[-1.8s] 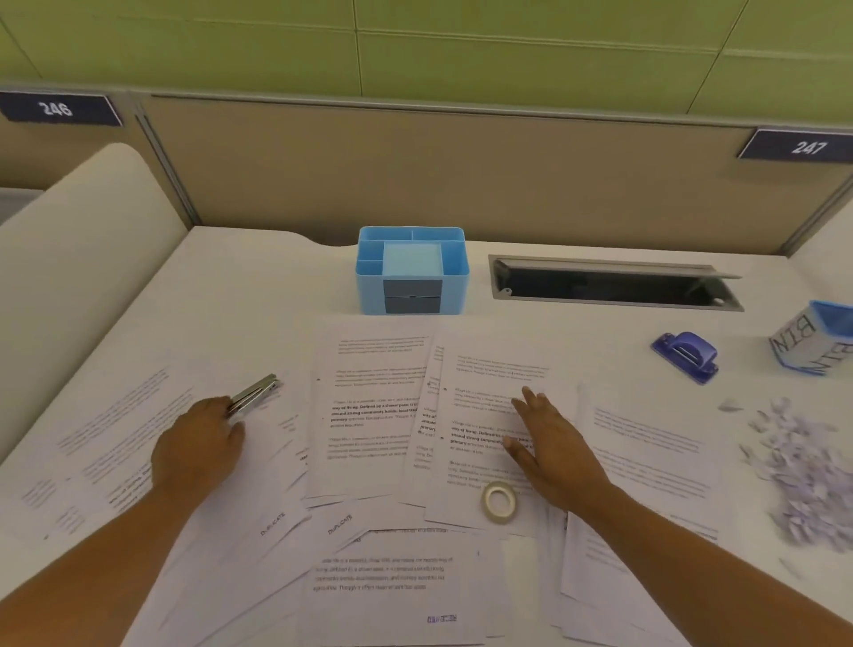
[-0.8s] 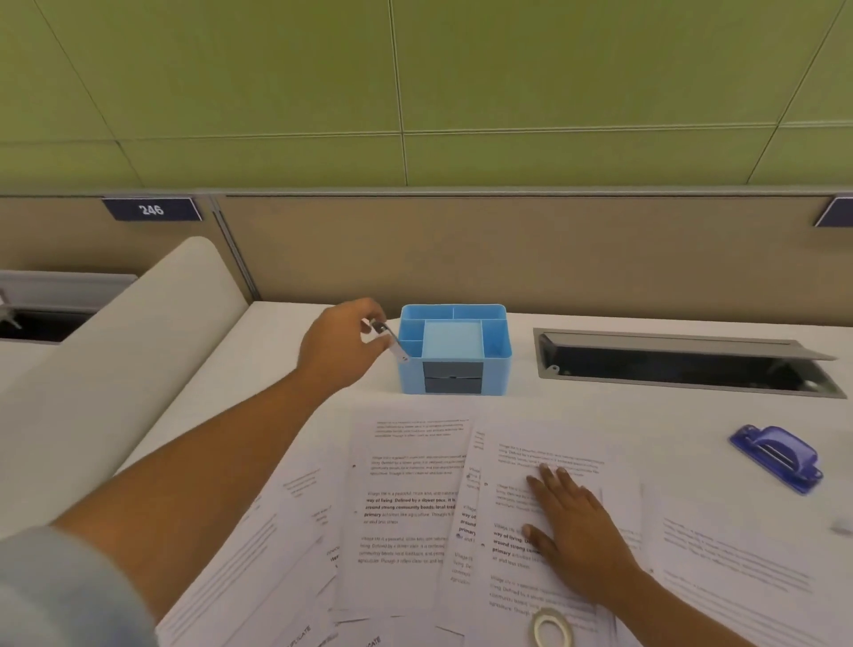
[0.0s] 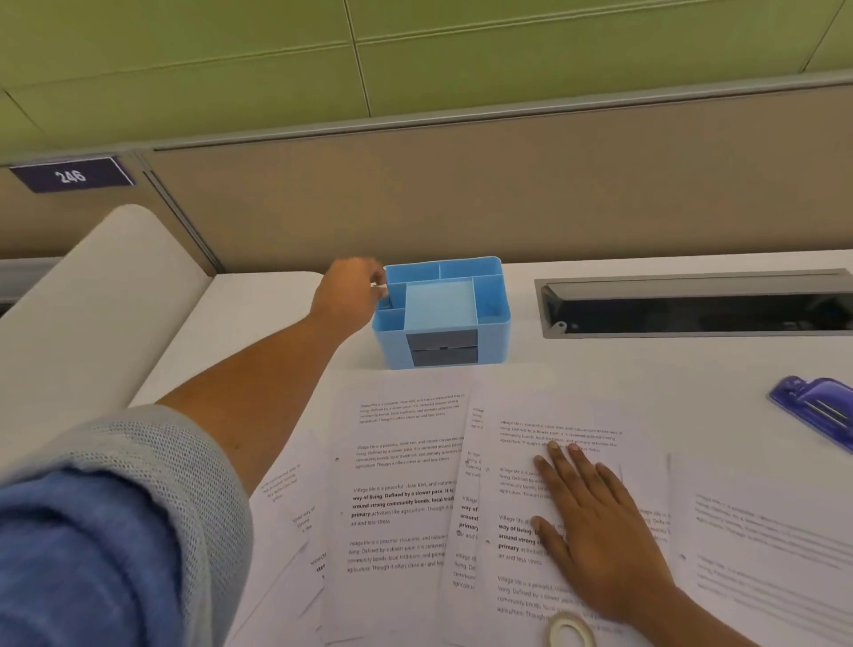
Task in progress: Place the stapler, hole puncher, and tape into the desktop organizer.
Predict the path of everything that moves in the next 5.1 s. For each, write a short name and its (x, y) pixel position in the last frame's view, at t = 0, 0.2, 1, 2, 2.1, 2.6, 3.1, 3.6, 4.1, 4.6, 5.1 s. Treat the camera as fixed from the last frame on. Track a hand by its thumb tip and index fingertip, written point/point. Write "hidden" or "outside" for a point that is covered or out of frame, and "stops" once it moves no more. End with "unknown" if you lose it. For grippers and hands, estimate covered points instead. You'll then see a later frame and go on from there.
purple hole puncher: (817, 407) (817, 407) (817, 407) (817, 407) (817, 407) (822, 402) (792, 404) (619, 321) (507, 281) (492, 296) (480, 303)
left hand: (379, 289)/(378, 288) (378, 295)/(378, 297) (415, 385)/(400, 360) (473, 508)/(445, 474) (476, 511)/(447, 475) (479, 507)/(450, 475) (476, 509)/(449, 475) stops
right hand: (537, 515)/(543, 452) (537, 515)/(543, 453) (536, 512)/(543, 450) (704, 433)/(712, 402) (761, 428)/(779, 398) (822, 421)/outside (782, 397)/(817, 405) (624, 313)/(638, 312) (503, 275)/(518, 266) (497, 283)/(511, 289) (484, 294)/(494, 284)

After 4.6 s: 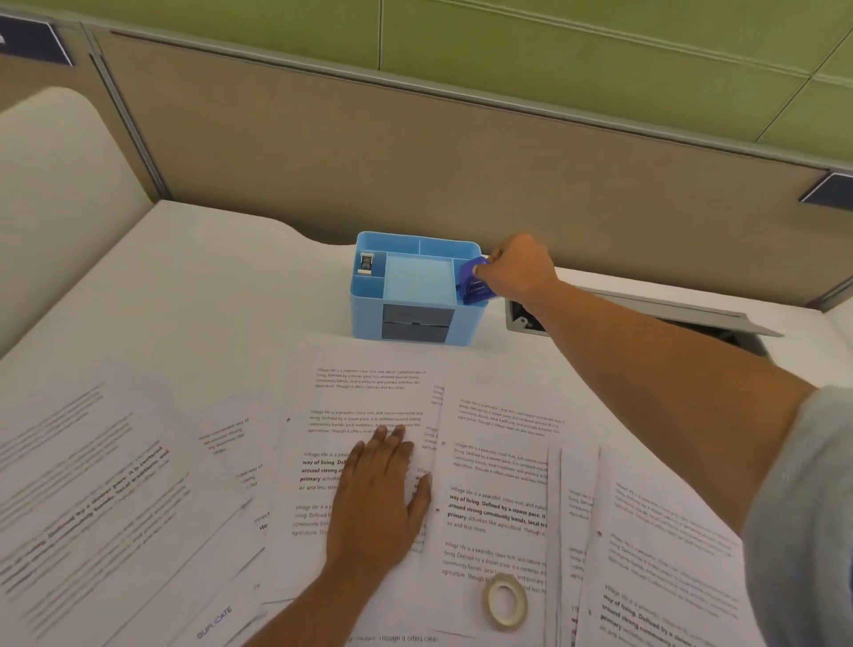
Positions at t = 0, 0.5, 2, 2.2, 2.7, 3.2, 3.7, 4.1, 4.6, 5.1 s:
roll of tape: (504, 602) (504, 602) (504, 602) (506, 592) (492, 455) (448, 293) (423, 277) stops
left hand: (425, 478)/(408, 449) (424, 480)/(407, 448) (424, 478)/(404, 445) (424, 479)/(405, 445) (426, 481)/(407, 448) (426, 480)/(407, 452) (426, 480)/(408, 450) (426, 480)/(409, 451) (422, 480)/(409, 450) (461, 530)/(437, 473)
right hand: (481, 269)/(492, 277) (464, 277)/(476, 270) (487, 636)/(501, 569) (489, 621)/(503, 566) (479, 478)/(491, 434) (452, 305)/(452, 295) (425, 288)/(427, 272) (428, 289)/(430, 276) (475, 466)/(480, 428) (511, 601)/(524, 537)

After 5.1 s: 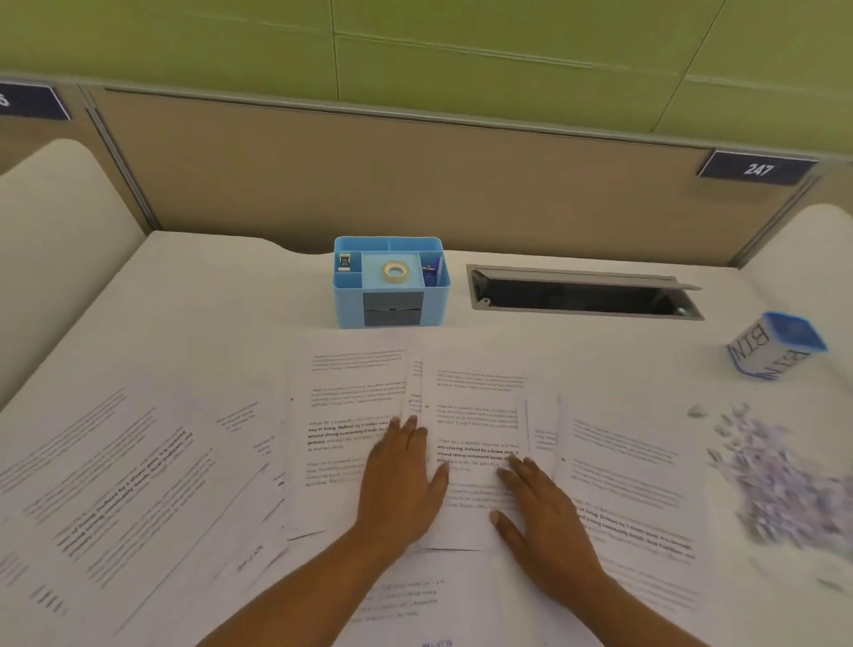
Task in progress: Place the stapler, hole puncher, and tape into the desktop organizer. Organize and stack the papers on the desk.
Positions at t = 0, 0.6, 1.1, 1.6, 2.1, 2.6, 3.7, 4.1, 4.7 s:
stack of printed papers: (633, 514) (633, 514) (605, 527) (574, 521) (543, 507) (552, 503) (537, 474) (502, 491) (378, 468)
left hand: (446, 458)/(423, 419) (547, 539)/(517, 511) (581, 521)/(573, 535) (543, 497)/(531, 478) (526, 500)/(489, 485) (528, 482)/(544, 490) (484, 475)/(500, 473) (461, 476)/(464, 464) (334, 463)/(338, 452)
right hand: (493, 510)/(500, 463) (599, 542)/(611, 497) (635, 568)/(645, 510) (612, 567)/(622, 503) (572, 563)/(582, 498) (570, 563)/(581, 499) (616, 479)/(606, 468) (583, 488)/(578, 479) (574, 520)/(625, 514)

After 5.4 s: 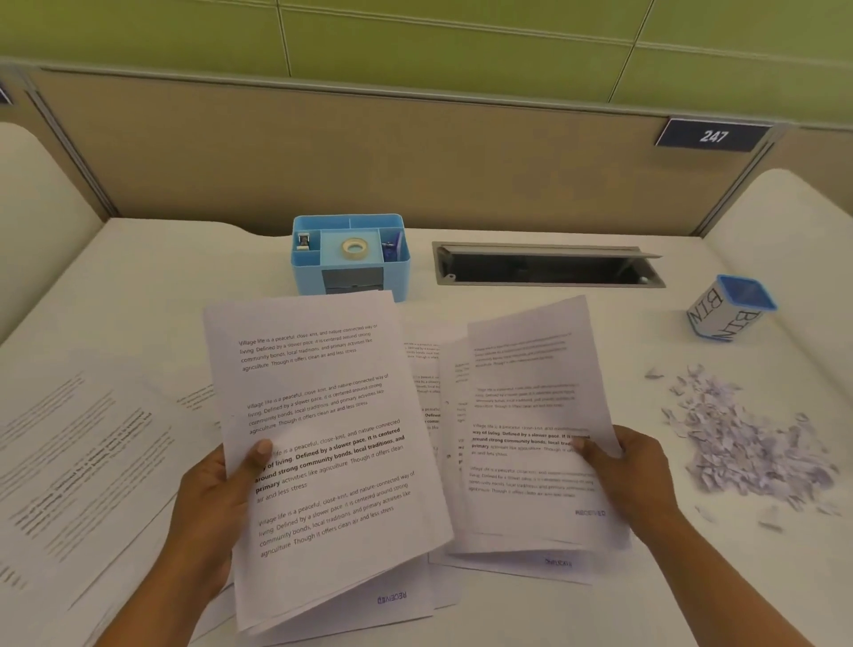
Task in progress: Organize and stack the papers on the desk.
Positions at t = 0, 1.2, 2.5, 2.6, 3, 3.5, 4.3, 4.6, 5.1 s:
stack of printed papers: (327, 454) (419, 422) (276, 419) (271, 424) (254, 434) (244, 446) (263, 441) (271, 441) (291, 438)
printed sheet marked RECEIVED: (540, 430) (435, 420) (280, 419) (277, 424) (260, 434) (250, 443) (269, 438) (275, 438) (294, 435)
printed sheets marked DUPLICATE: (533, 566) (533, 566) (504, 469) (503, 465) (487, 427) (433, 424) (479, 395) (486, 383) (462, 368)
left hand: (268, 442)/(277, 436) (352, 441)/(362, 409) (250, 440)/(238, 413) (247, 444)/(236, 413) (234, 451)/(212, 418) (220, 461)/(194, 435) (238, 456)/(218, 436) (243, 454)/(225, 428) (256, 434)/(249, 417)
right hand: (574, 436)/(578, 435) (470, 438)/(472, 413) (525, 492)/(574, 488) (522, 496)/(573, 490) (522, 439)/(528, 432) (483, 427)/(504, 406) (527, 408)/(535, 417) (545, 408)/(545, 404) (526, 396)/(520, 392)

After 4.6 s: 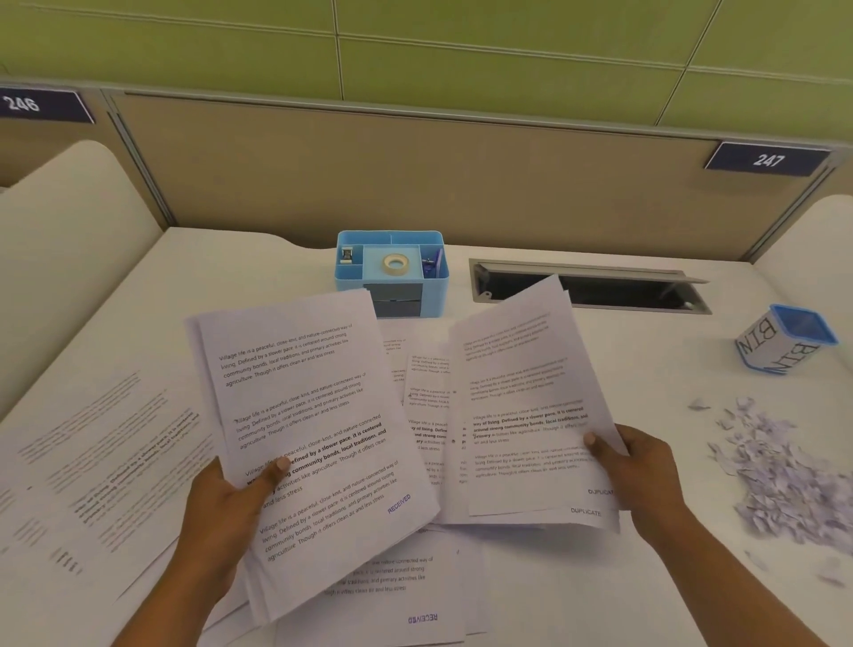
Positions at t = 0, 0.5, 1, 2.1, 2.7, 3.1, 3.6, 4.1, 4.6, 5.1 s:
stack of printed papers: (313, 451) (333, 449) (315, 425) (470, 430) (452, 418) (377, 428) (371, 421) (373, 425) (380, 422) (378, 417)
printed sheet marked RECEIVED: (317, 448) (336, 447) (313, 396) hidden hidden hidden hidden hidden hidden hidden
printed sheets marked DUPLICATE: (526, 407) (506, 390) (480, 380) (479, 430) (457, 418) (378, 428) (369, 422) (373, 425) (381, 422) (376, 418)
bunch of printed sheets: (113, 474) (113, 474) (113, 474) (113, 474) (113, 474) (113, 474) (125, 480) (132, 474) (161, 463) (203, 470)
left hand: (287, 462)/(271, 435) (301, 444)/(295, 427) (350, 426)/(349, 407) (428, 430)/(415, 394) (392, 411)/(387, 389) (254, 406)/(255, 402) (122, 498)/(13, 565) (82, 521)/(67, 522) (106, 499)/(89, 487) (246, 487)/(236, 461)
right hand: (585, 435)/(585, 431) (568, 423)/(561, 418) (545, 417)/(533, 415) (504, 438)/(513, 401) (504, 455)/(505, 427) (444, 444)/(433, 439) (430, 436)/(419, 431) (433, 436)/(423, 429) (440, 441)/(429, 438) (453, 422)/(442, 412)

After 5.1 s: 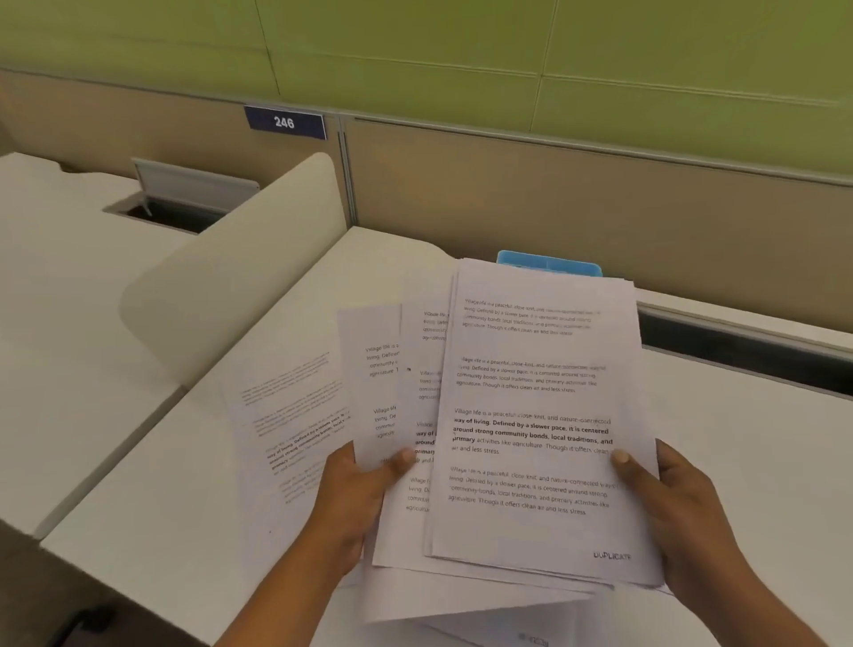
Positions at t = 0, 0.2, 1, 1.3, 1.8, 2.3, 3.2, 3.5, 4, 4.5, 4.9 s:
stack of printed papers: (540, 427) (544, 432) (591, 430) (579, 448) (577, 437) (609, 463) (580, 454) (569, 448) (572, 446) (576, 447) (566, 449)
printed sheets marked DUPLICATE: (544, 427) (549, 432) (595, 430) (586, 448) (580, 438) (614, 467) (583, 453) (571, 448) (574, 446) (578, 446) (568, 449)
bunch of printed sheets: (400, 427) (418, 418) (454, 403) (458, 433) hidden hidden hidden hidden hidden hidden hidden
bunch of printed sheets: (293, 447) (293, 447) (293, 447) (293, 447) (293, 447) (293, 447) (293, 447) (312, 426) (321, 426) (324, 426) (344, 430)
left hand: (417, 453)/(406, 429) (446, 451)/(440, 426) (458, 427)/(483, 415) (463, 405)/(499, 408) (525, 437)/(530, 417) (550, 442)/(539, 401) (348, 418)/(323, 413) (317, 448)/(253, 463) (322, 445)/(287, 430) (306, 441)/(262, 441) (298, 421)/(293, 425)
right hand: (616, 454)/(603, 441) (607, 476)/(594, 459) (649, 475)/(637, 458) (642, 483)/(626, 461) (620, 494)/(615, 471) (634, 495)/(650, 444) (616, 483)/(618, 487) (603, 479)/(607, 482) (601, 478)/(609, 482) (603, 481)/(615, 490) (600, 483)/(606, 482)

